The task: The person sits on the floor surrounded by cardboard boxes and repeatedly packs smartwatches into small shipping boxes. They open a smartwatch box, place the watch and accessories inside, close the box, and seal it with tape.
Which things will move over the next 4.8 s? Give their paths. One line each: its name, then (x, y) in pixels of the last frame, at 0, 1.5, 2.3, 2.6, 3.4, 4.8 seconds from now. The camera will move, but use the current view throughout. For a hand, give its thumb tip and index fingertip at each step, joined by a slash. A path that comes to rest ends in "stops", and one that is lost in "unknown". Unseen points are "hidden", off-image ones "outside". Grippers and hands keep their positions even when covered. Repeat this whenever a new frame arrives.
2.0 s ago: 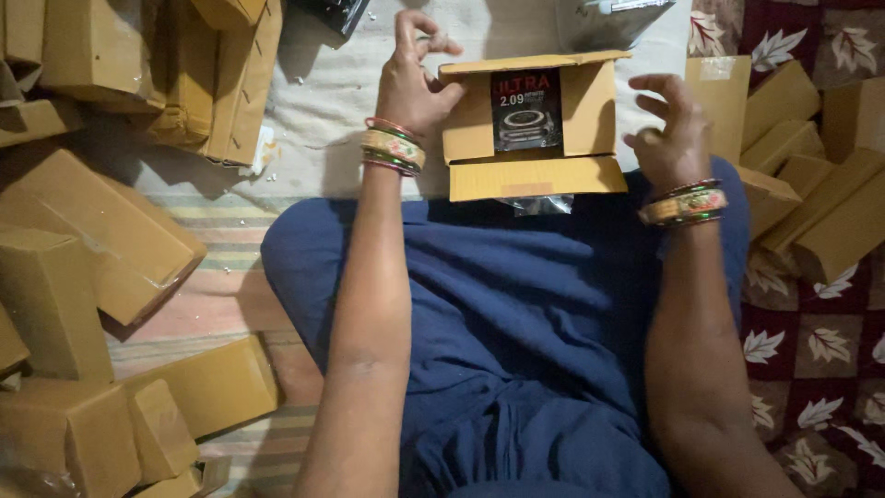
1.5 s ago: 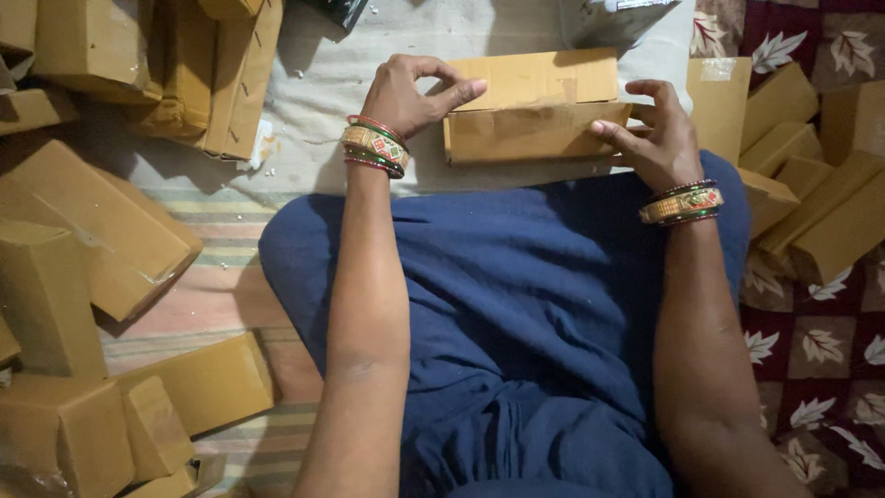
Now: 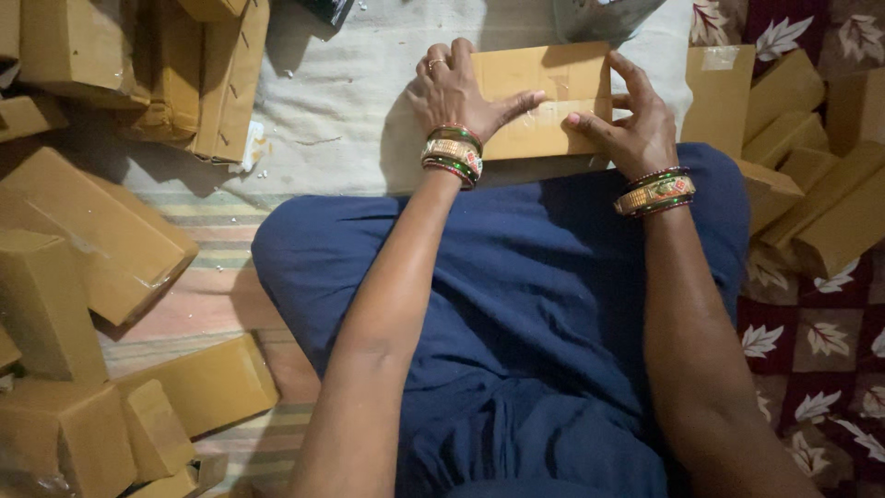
brown cardboard shipping box: (536, 102) (538, 101) (537, 100) (519, 106) (538, 94) (483, 109)
left hand: (541, 100)/(468, 50) (519, 96)/(487, 50) (459, 50)/(454, 38) (512, 90)/(434, 44) (477, 93)/(455, 74) (417, 99)/(376, 92)
right hand: (570, 122)/(619, 55) (548, 85)/(629, 50) (458, 99)/(466, 39) (546, 80)/(575, 33) (650, 43)/(637, 69) (460, 105)/(490, 35)

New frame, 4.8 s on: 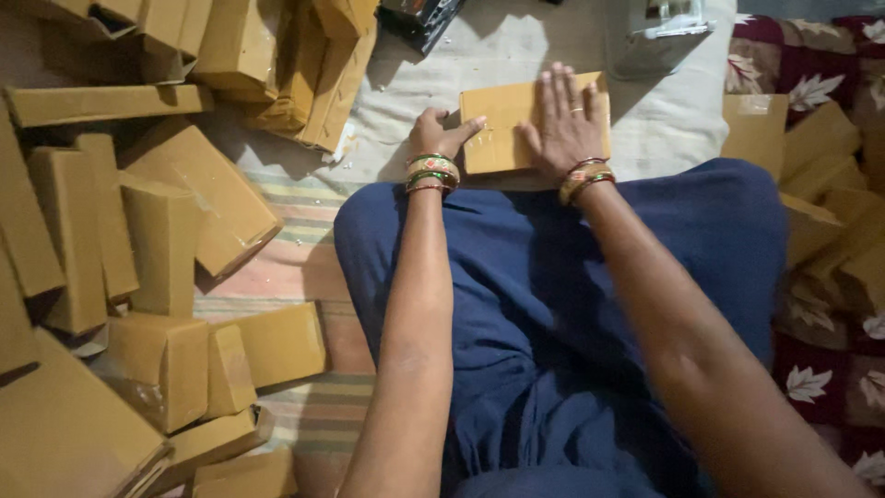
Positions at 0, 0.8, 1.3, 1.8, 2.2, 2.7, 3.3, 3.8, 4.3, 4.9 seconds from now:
brown cardboard shipping box: (534, 125) (534, 121) (817, 129) (845, 236) (831, 262) stops
black smartwatch box: hidden outside outside outside outside outside (538, 112) (547, 88) (552, 77) (573, 73)
left hand: (480, 119)/(445, 115) (481, 118)/(472, 124) (512, 96)/(506, 96) (467, 80)/(462, 74) (428, 64)/(420, 58) (411, 63)/(412, 62) (506, 109)/(504, 94) (520, 101)/(517, 76) (523, 102)/(516, 69) (501, 100)/(501, 85)
right hand: (516, 121)/(542, 70) (571, 115)/(586, 116) (808, 124)/(851, 99) outside (608, 40)/(610, 33) (434, 6)/(440, 4) (553, 161)/(578, 122) (539, 149)/(568, 94) (551, 136)/(568, 92) (585, 109)/(577, 88)

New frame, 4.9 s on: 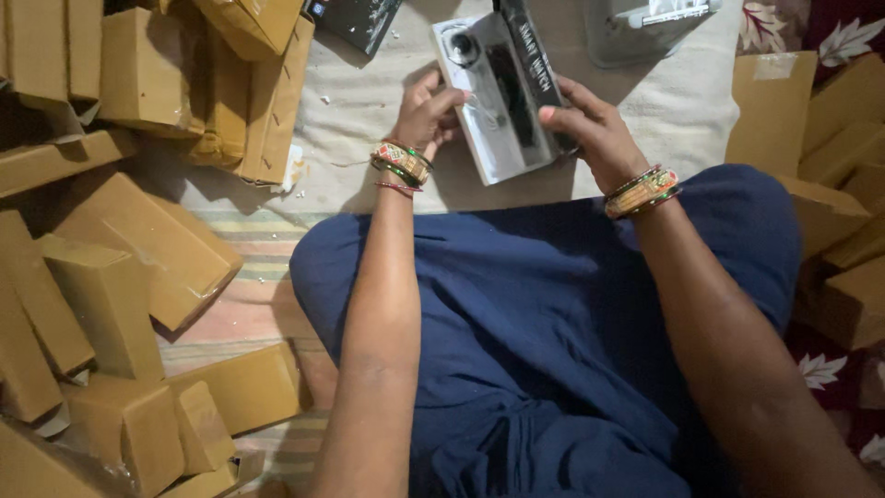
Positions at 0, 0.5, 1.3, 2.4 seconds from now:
black smartwatch box: (532, 72) (547, 73) (543, 71) (478, 106)
white tray with smartwatch and accessories: (491, 100) (382, 41) (424, 66) hidden
left hand: (462, 97)/(465, 74) (356, 51)/(331, 26) (386, 60)/(373, 33) (419, 62)/(416, 67)
right hand: (549, 116)/(545, 81) (585, 81)/(559, 81) (569, 94)/(549, 69) (510, 196)/(497, 125)

